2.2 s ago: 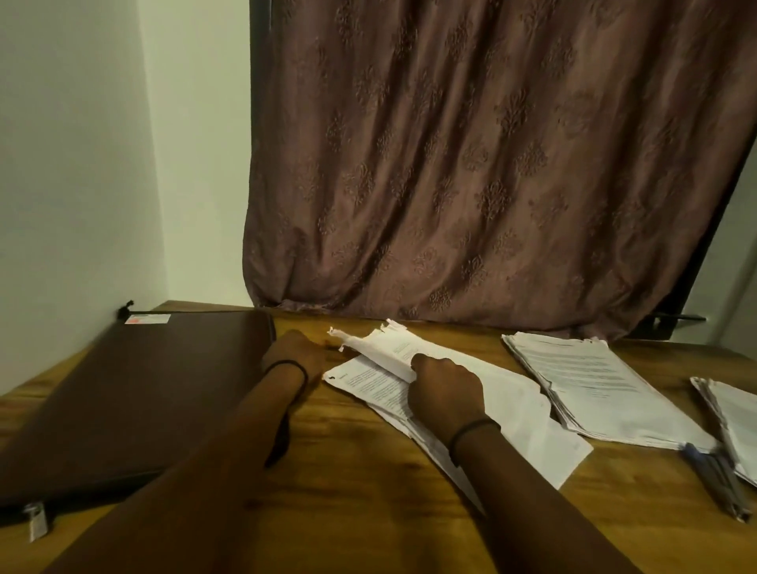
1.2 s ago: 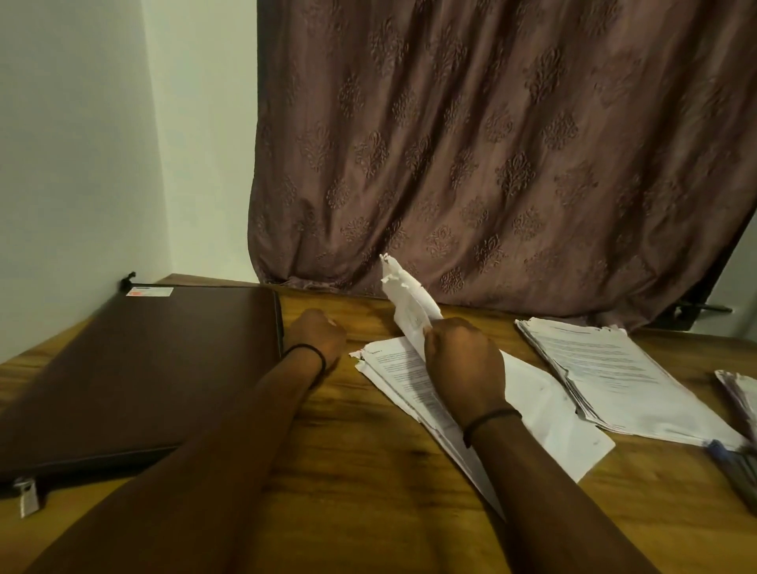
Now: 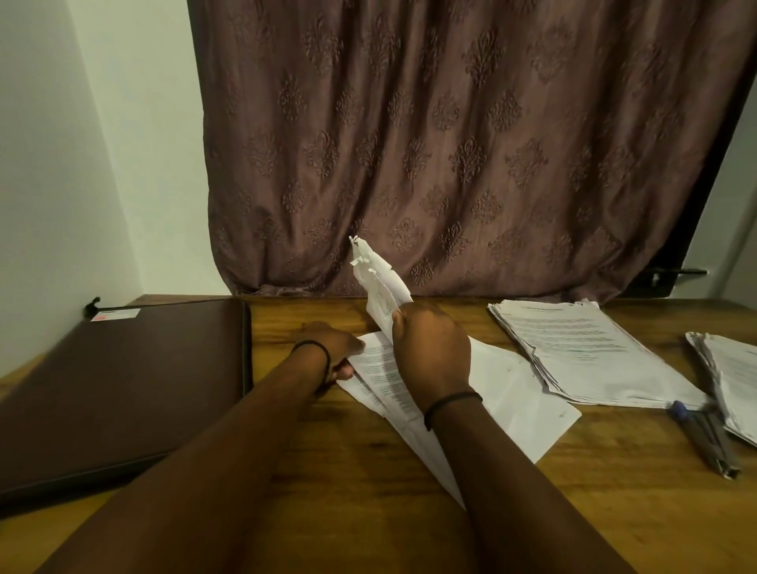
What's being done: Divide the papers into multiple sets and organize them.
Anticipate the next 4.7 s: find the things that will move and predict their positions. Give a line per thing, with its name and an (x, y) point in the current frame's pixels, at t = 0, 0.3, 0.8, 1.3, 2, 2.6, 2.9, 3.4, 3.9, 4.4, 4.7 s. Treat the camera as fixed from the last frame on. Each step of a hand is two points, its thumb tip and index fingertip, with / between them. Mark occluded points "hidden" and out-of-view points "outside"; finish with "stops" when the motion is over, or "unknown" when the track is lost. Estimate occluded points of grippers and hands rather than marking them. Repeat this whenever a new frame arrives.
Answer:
stack of papers titled Sample Health Report: (485, 379) (488, 379) (383, 209) (401, 254) (399, 189) (478, 231) (516, 386) (501, 382) (496, 381) (430, 306) (418, 278)
printed white sheet: (396, 385) (392, 372) (245, 237) (185, 230) (310, 176) hidden hidden hidden hidden hidden hidden
few printed white sheets: (369, 398) (369, 398) (369, 398) (369, 398) (369, 398) (369, 398) (369, 398) (369, 398) (369, 398) (395, 412) (379, 402)
left hand: (360, 347)/(354, 356) (360, 322)/(358, 331) (171, 173)/(186, 191) (128, 155)/(159, 173) (299, 181)/(346, 171) (327, 239)/(329, 246) (315, 352)/(317, 371) (341, 342)/(333, 352) (333, 313)/(336, 335) (357, 360)/(360, 361) (351, 328)/(357, 331)
right hand: (398, 311)/(402, 307) (409, 320)/(411, 315) (402, 247)/(400, 249) (411, 272)/(401, 238) (347, 262)/(364, 197) (417, 290)/(412, 242) (422, 351)/(409, 332) (406, 373)/(382, 349) (399, 338)/(406, 346) (439, 310)/(458, 246) (432, 292)/(439, 262)

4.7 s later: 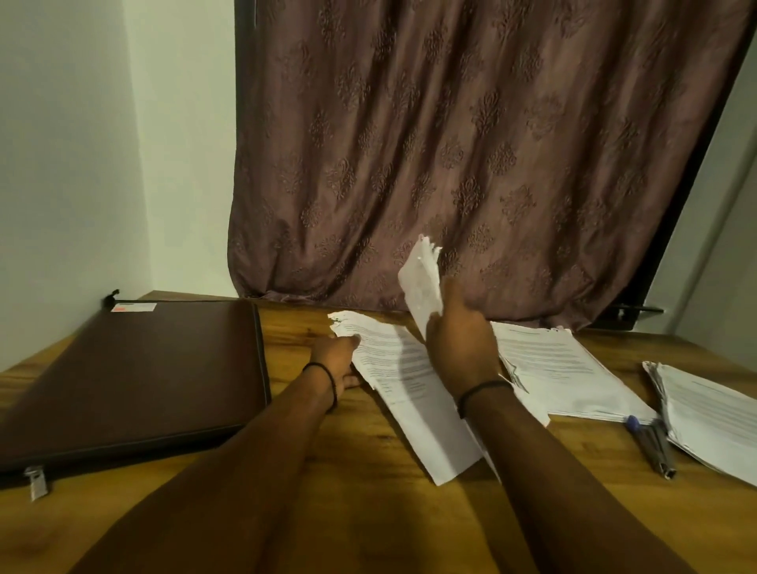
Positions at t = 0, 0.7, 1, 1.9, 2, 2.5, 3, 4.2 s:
stack of papers titled Sample Health Report: (426, 296) (401, 312) (408, 245) (404, 270) (404, 272) (401, 286) (390, 366) (398, 380)
stack of papers titled Internship Documentation: (562, 370) (562, 370) (562, 370) (562, 370) (562, 370) (562, 370) (562, 370) (581, 360)
left hand: (360, 336)/(364, 339) (359, 249)/(370, 250) (367, 178)/(372, 183) (365, 256)/(371, 247) (366, 257)/(373, 248) (358, 311)/(363, 301) (354, 370)/(346, 369) (430, 368)/(404, 350)
right hand: (437, 308)/(445, 284) (451, 280)/(452, 275) (459, 221)/(462, 208) (438, 272)/(442, 260) (441, 276)/(445, 264) (430, 328)/(437, 314) (438, 368)/(448, 377) (515, 379)/(527, 375)

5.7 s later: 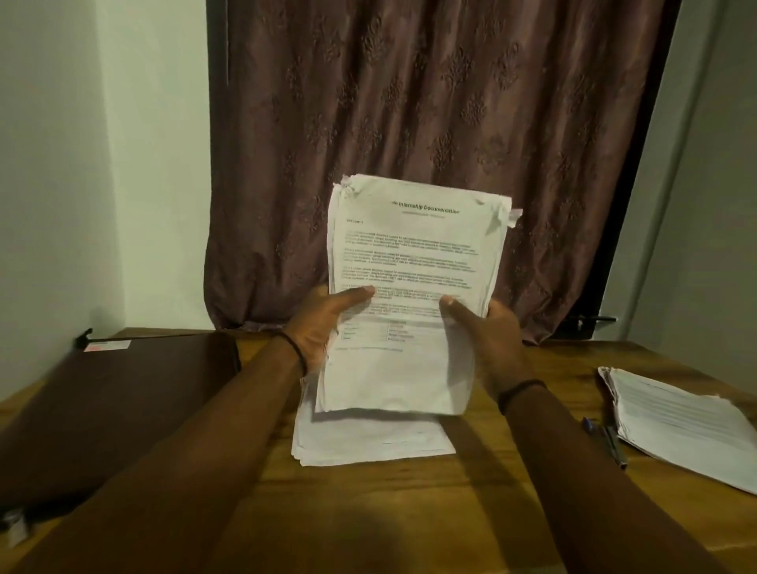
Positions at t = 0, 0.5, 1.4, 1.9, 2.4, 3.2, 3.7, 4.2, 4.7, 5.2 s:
stack of papers titled Internship Documentation: (412, 296) (435, 333) (422, 388) (394, 377) (404, 378) stops
left hand: (373, 294)/(375, 279) (351, 262)/(359, 257) (338, 383)/(354, 371) (327, 359)/(351, 363) (332, 362)/(348, 362) (337, 368)/(352, 366) (338, 364)/(352, 365) (337, 377)/(360, 369) stops
right hand: (446, 303)/(449, 293) (459, 272)/(457, 277) (363, 417)/(365, 411) (351, 398)/(369, 407) (401, 367)/(384, 368) (372, 370)/(372, 376) (401, 367)/(385, 358) (347, 393)/(361, 370) (395, 361)/(392, 346) (358, 379)/(358, 371)

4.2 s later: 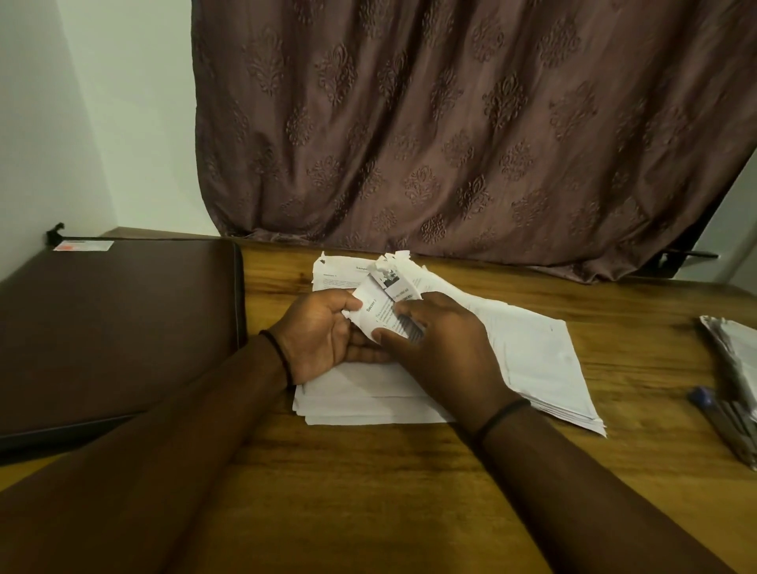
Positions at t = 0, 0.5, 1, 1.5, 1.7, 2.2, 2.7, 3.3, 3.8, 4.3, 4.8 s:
stack of papers titled Internship Documentation: (485, 335) (488, 337) (489, 336) (488, 338) (490, 339) (491, 339) (493, 339) (497, 340) (495, 341) (497, 342) (511, 343)
left hand: (361, 306)/(392, 297) (364, 305)/(391, 300) (364, 303)/(392, 299) (366, 308)/(391, 301) (365, 308)/(389, 300) (367, 312)/(388, 300) (372, 322)/(389, 297) (376, 322)/(390, 296) (400, 320)/(386, 285) (403, 315)/(369, 276) (410, 286)/(382, 333)
right hand: (374, 329)/(394, 299) (444, 292)/(440, 271) (390, 314)/(390, 301) (392, 323)/(392, 310) (407, 314)/(404, 325) (422, 293)/(428, 312) (420, 302)/(433, 305) (448, 293)/(461, 259) (452, 305)/(429, 303) (434, 311)/(415, 301) (446, 302)/(432, 289)

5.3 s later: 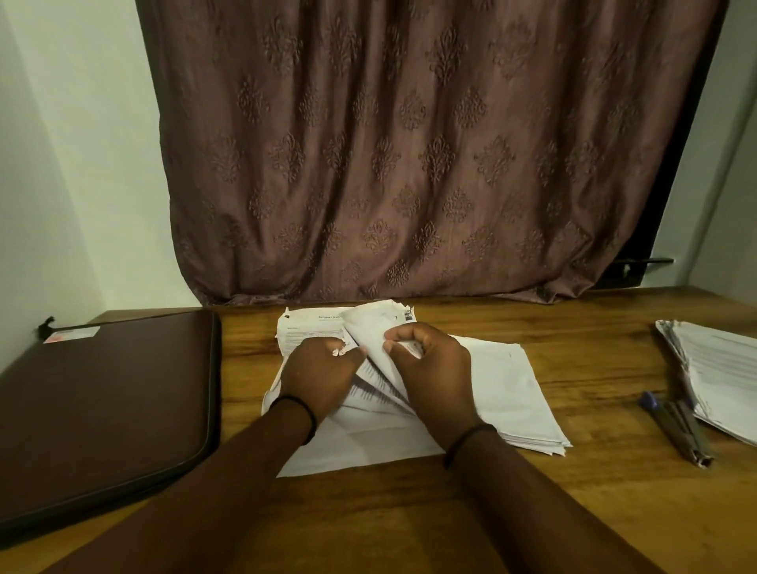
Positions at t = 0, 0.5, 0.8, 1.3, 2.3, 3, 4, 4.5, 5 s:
stack of papers titled Internship Documentation: (467, 373) (470, 373) (471, 378) (484, 377) (464, 372) (474, 376) (500, 370) (487, 370) (457, 376)
printed sheet with ragged top edge: hidden hidden hidden (377, 372) (252, 284) (241, 240) (248, 265) (345, 371) (331, 412)
left hand: (359, 343)/(354, 366) (367, 356)/(345, 308) (362, 354)/(324, 323) (350, 352)/(356, 367) (203, 281)/(192, 277) (177, 234)/(176, 241) (185, 263)/(181, 271) (286, 302)/(261, 297) (329, 343)/(346, 346)
right hand: (389, 340)/(385, 338) (420, 333)/(405, 321) (400, 344)/(385, 342) (421, 344)/(407, 343) (359, 381)/(364, 363) (397, 339)/(395, 354) (453, 323)/(451, 329) (421, 326)/(417, 332) (378, 353)/(381, 381)

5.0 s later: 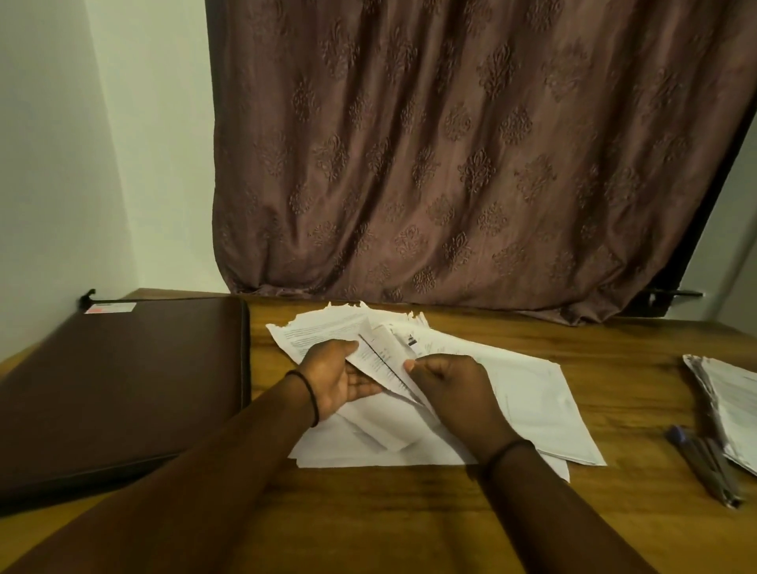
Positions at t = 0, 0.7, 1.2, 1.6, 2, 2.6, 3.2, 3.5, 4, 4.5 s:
stack of papers titled Internship Documentation: (485, 388) (482, 387) (485, 391) (492, 389) (486, 388) (491, 394) (500, 349) (626, 276) (638, 340) (640, 354)
left hand: (359, 342)/(374, 346) (348, 324)/(383, 338) (365, 340)/(384, 347) (353, 329)/(387, 352) (348, 326)/(388, 351) (382, 326)/(404, 340) (434, 270)/(439, 257) (574, 166)/(567, 163) (593, 308)/(581, 284) (590, 269)/(579, 258)
right hand: (409, 358)/(409, 385) (376, 375)/(390, 350) (401, 350)/(406, 369) (431, 343)/(423, 305) (395, 356)/(395, 359) (416, 333)/(423, 338) (544, 276)/(598, 253) (731, 207)/(731, 193) (732, 310)/(718, 303) outside

